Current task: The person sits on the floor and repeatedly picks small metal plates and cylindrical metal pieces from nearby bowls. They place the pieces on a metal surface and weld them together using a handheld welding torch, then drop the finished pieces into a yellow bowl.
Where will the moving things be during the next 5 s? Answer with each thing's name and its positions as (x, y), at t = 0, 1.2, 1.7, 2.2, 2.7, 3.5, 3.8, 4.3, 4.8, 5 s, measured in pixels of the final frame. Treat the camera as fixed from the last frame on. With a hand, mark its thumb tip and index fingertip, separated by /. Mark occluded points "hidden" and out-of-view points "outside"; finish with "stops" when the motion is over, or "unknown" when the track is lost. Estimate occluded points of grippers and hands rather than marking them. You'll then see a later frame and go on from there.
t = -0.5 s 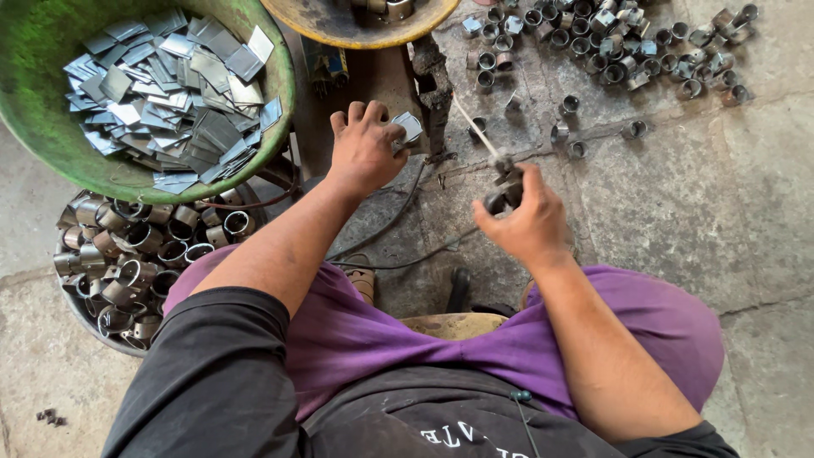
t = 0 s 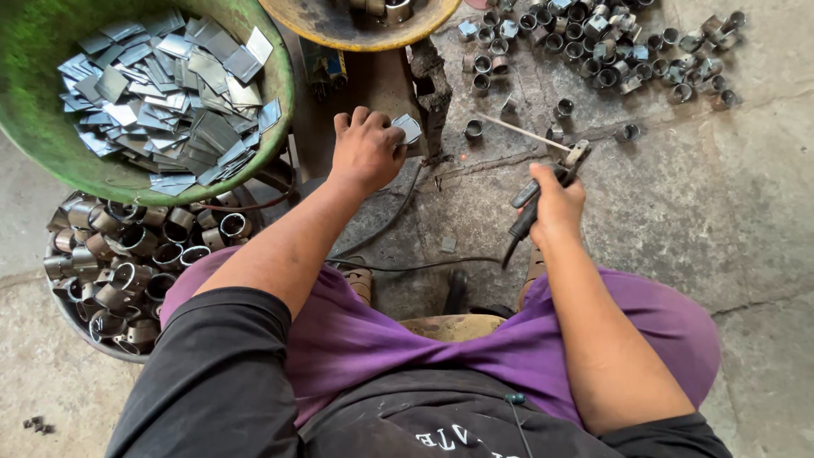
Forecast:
black welding torch with electrode rod: (544, 195) (541, 186) (551, 182) (531, 219) (522, 219) stops
left hand: (400, 147)/(396, 144) (399, 149)/(396, 140) (398, 145)/(396, 140) (405, 152)/(395, 144) (403, 154)/(397, 146) (404, 153)/(398, 144) (400, 154)/(397, 142) (388, 153)/(395, 128) (403, 148)/(396, 136) (403, 143)/(399, 110)
right hand: (536, 162)/(546, 169) (527, 168)/(538, 169) (527, 165)/(551, 160) (499, 234)/(531, 201) (493, 237)/(518, 216) (491, 235)/(518, 211) (491, 234)/(516, 210) (496, 231)/(521, 214) (493, 226)/(519, 204) (491, 230)/(517, 196)

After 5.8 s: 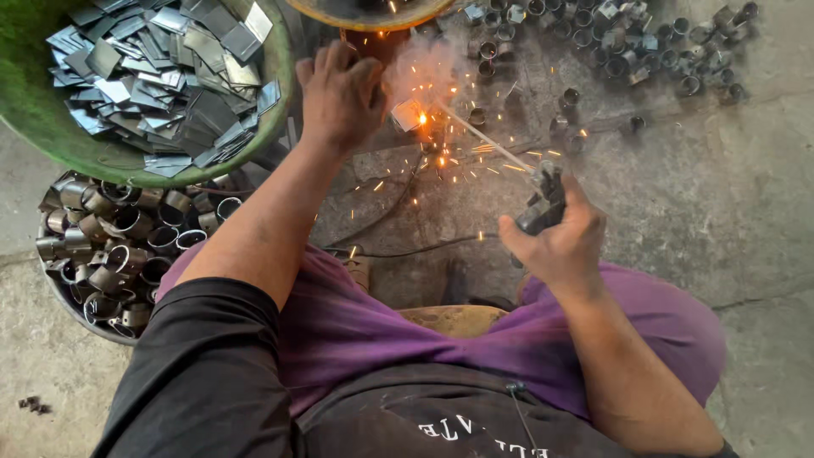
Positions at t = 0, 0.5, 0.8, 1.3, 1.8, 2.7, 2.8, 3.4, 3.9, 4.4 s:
black welding torch with electrode rod: (543, 204) (508, 208) (504, 208) (501, 206) (648, 192) (676, 189) (682, 189) (664, 183) (635, 182) (611, 178)
square metal plate on a metal ring: (408, 116) (408, 116) (408, 116) (408, 116) (408, 116) (459, 154) (534, 64) hidden hidden hidden
short cylindrical metal ring: hidden hidden hidden hidden hidden hidden hidden outside (408, 119) (404, 130)
left hand: (379, 92)/(376, 71) (375, 74)/(360, 28) (366, 64)/(357, 23) (364, 65)/(357, 21) (400, 125)/(406, 61) (451, 175)/(471, 131) (487, 84)/(483, 14) outside (394, 137)/(408, 135) (355, 116)/(356, 99)
right hand: (503, 219)/(536, 191) (475, 224)/(504, 189) (472, 223)/(498, 200) (473, 225)/(498, 192) (696, 158)/(667, 166) (730, 169)/(690, 167) (734, 172)/(693, 168) (704, 163)/(671, 166) (653, 163)/(639, 164) (616, 156)/(610, 156)

